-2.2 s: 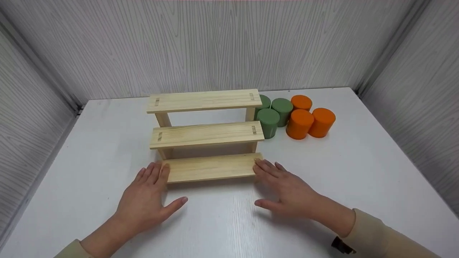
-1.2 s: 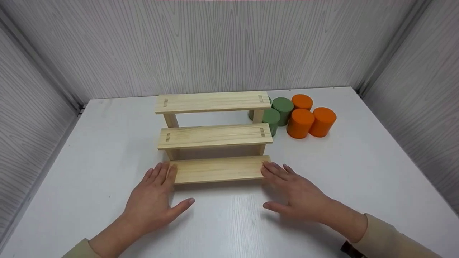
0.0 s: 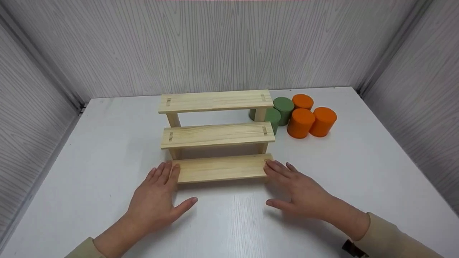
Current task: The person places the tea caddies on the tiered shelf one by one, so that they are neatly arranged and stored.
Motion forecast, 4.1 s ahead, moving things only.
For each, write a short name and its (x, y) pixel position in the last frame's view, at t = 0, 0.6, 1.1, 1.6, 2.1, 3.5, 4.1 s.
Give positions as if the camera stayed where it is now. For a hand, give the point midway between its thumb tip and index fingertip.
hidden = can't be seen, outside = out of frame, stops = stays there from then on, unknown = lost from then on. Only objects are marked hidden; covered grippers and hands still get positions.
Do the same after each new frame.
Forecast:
left hand: (183, 178) (182, 177) (171, 163) (170, 156) stops

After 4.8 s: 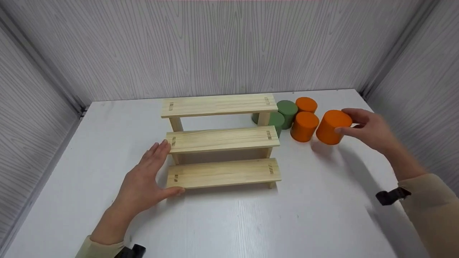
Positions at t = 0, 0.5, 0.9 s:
orange tea caddy: (334, 127) (326, 127) (300, 137)
right hand: (334, 118) (328, 118) (302, 128)

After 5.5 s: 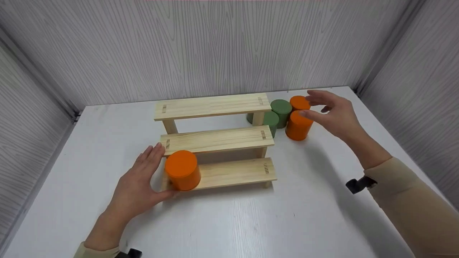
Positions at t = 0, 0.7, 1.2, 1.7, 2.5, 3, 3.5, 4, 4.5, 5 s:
right hand: (299, 99) (304, 108) (300, 113) (298, 114) (298, 115) (298, 116) (298, 123) (301, 123) (305, 118) (302, 123)

